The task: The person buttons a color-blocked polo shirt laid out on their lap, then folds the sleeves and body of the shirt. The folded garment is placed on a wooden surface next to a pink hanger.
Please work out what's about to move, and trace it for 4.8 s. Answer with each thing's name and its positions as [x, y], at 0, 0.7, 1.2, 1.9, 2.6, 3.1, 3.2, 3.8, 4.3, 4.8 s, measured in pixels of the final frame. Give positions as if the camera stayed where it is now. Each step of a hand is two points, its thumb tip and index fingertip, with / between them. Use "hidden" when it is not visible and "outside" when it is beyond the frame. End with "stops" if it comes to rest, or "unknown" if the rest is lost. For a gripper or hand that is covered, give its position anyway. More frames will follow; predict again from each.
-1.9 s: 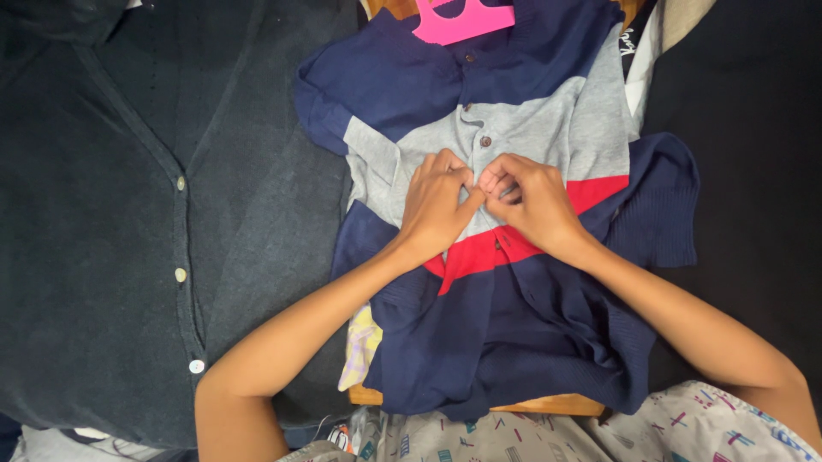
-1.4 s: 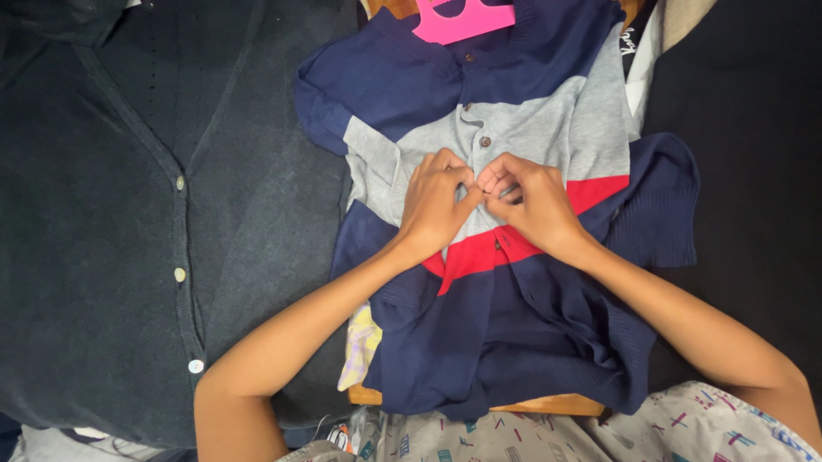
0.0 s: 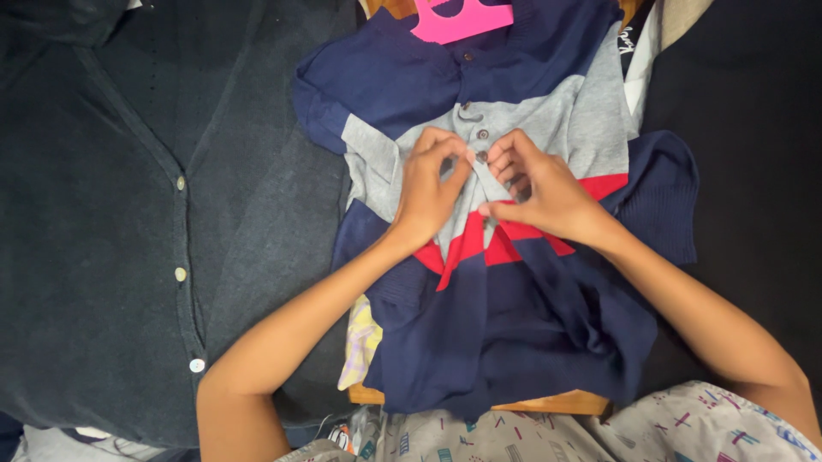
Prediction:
left hand: [468, 158]/[468, 161] [471, 165]/[456, 165] [491, 262]/[473, 240] [500, 221]/[494, 218] [508, 243]/[498, 233] [505, 232]/[497, 226] [505, 230]/[499, 223] [504, 222]/[500, 216] [499, 217]/[501, 209] [499, 216]/[501, 205]
right hand: [489, 211]/[491, 161] [497, 206]/[505, 194] [503, 221]/[511, 216] [522, 208]/[520, 198] [520, 212]/[520, 202] [516, 221]/[517, 208] [515, 221]/[516, 209] [515, 224]/[504, 218] [510, 226]/[507, 211] [518, 215]/[512, 207]

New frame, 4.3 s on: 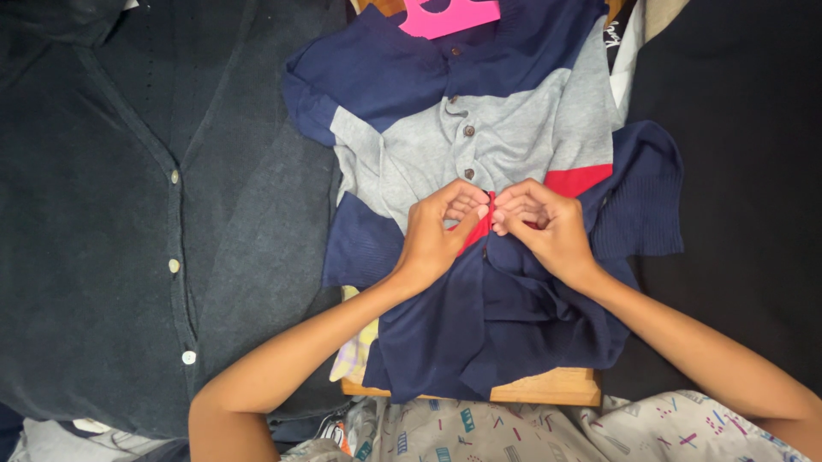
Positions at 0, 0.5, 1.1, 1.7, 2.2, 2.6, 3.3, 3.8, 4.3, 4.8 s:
left hand: [484, 208]/[486, 201] [485, 208]/[486, 196] [485, 210]/[482, 197] [479, 213]/[477, 203] [492, 217]/[474, 200] [487, 217]/[472, 199] [483, 218]/[476, 198] [482, 217]/[478, 196] [480, 203]/[487, 188] [454, 172]/[461, 155]
right hand: [495, 217]/[492, 202] [504, 207]/[498, 198] [498, 214]/[495, 199] [494, 217]/[494, 204] [489, 216]/[492, 207] [487, 220]/[490, 211] [485, 224]/[489, 211] [483, 226]/[489, 207] [500, 207]/[493, 207] [496, 244]/[518, 242]

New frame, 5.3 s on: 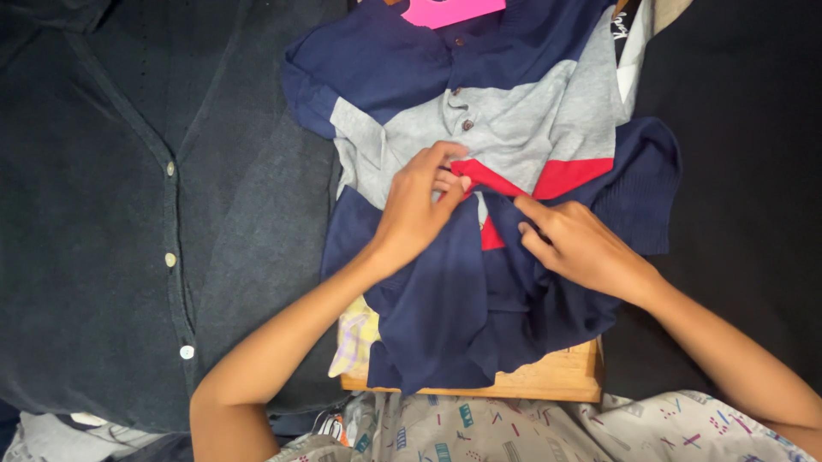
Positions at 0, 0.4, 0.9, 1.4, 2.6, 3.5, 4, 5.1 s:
left hand: [465, 180]/[467, 152] [496, 290]/[474, 220] [475, 218]/[495, 188] [464, 211]/[489, 200] [495, 215]/[493, 216] [494, 219]/[489, 222] stops
right hand: [528, 229]/[507, 201] [509, 228]/[519, 219] [536, 196]/[527, 182] [519, 203]/[509, 194] [506, 226]/[510, 208] [503, 232]/[501, 215] [515, 228]/[495, 214] [494, 234]/[497, 224]

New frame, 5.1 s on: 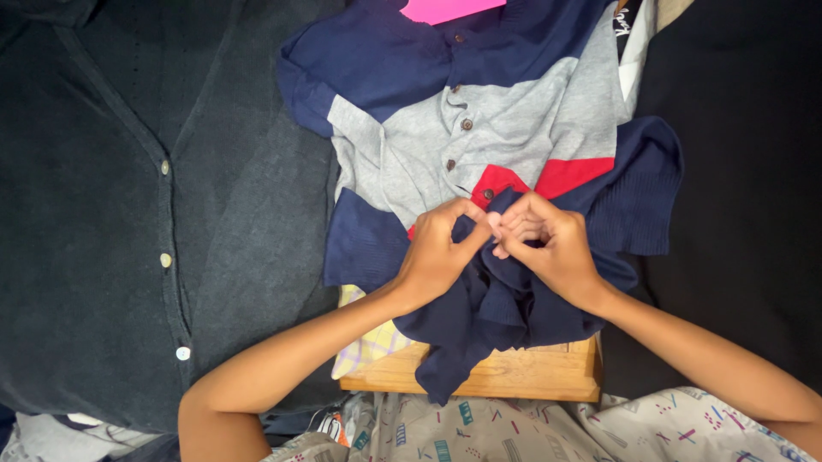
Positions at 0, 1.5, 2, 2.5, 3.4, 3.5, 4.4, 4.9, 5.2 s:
navy, gray and red buttoned shirt: [479, 177] [480, 176] [481, 174] [482, 173] [484, 163] [485, 159] [483, 154] [487, 165] [483, 172]
left hand: [497, 217]/[487, 225] [494, 224]/[488, 219] [471, 186]/[473, 161] [456, 204]/[492, 156] [476, 218]/[482, 243] [467, 200]/[472, 220] [458, 213]/[460, 196] [466, 269]/[472, 271] [474, 260]/[471, 245]
right hand: [493, 234]/[497, 224] [509, 213]/[506, 199] [516, 268]/[518, 241] [582, 195]/[553, 178] [613, 143]/[601, 113] [603, 142]/[585, 119] [559, 262]/[522, 233] [611, 302]/[571, 256] [572, 229]/[570, 203]

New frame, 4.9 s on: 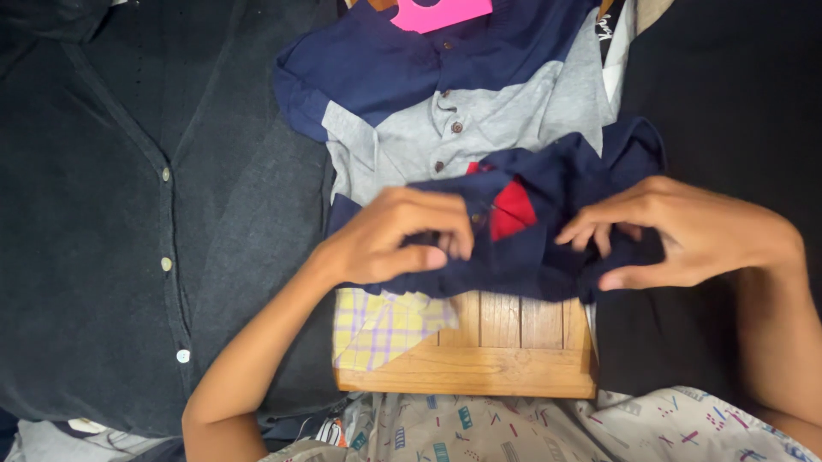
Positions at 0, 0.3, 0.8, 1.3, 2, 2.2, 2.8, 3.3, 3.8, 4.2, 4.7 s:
left hand: [451, 256]/[460, 261] [466, 255]/[463, 241] [475, 262]/[458, 230] [469, 234]/[460, 233] [464, 227]/[471, 226] [474, 233]/[465, 229] [477, 224]/[481, 214] [476, 224]/[480, 215] [473, 221]/[478, 209] [467, 222]/[469, 205] [474, 221]/[468, 207]
right hand: [596, 290]/[558, 248] [559, 222]/[557, 198] [566, 183]/[569, 178] [541, 229]/[522, 217] [500, 268]/[490, 257] [499, 248]/[498, 243] [500, 234]/[503, 207] [494, 230]/[495, 226] [492, 228]/[481, 221] [483, 231]/[480, 220] [477, 231]/[477, 225]

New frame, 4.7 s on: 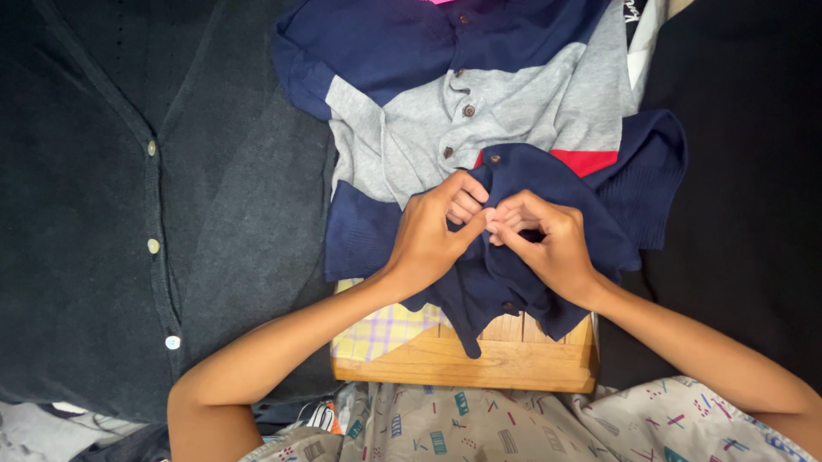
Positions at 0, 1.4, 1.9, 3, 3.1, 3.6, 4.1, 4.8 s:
left hand: [489, 216]/[483, 201] [486, 207]/[486, 183] [478, 199]/[473, 191] [497, 231]/[498, 248] [513, 229]/[507, 242] [517, 251]/[514, 245] [507, 244]/[499, 244] [492, 245]/[486, 252]
right hand: [490, 226]/[492, 219] [502, 211]/[501, 199] [501, 229]/[507, 222] [517, 224]/[519, 210] [520, 224]/[519, 212] [520, 228]/[514, 217] [520, 218]/[517, 205] [519, 215]/[515, 202]

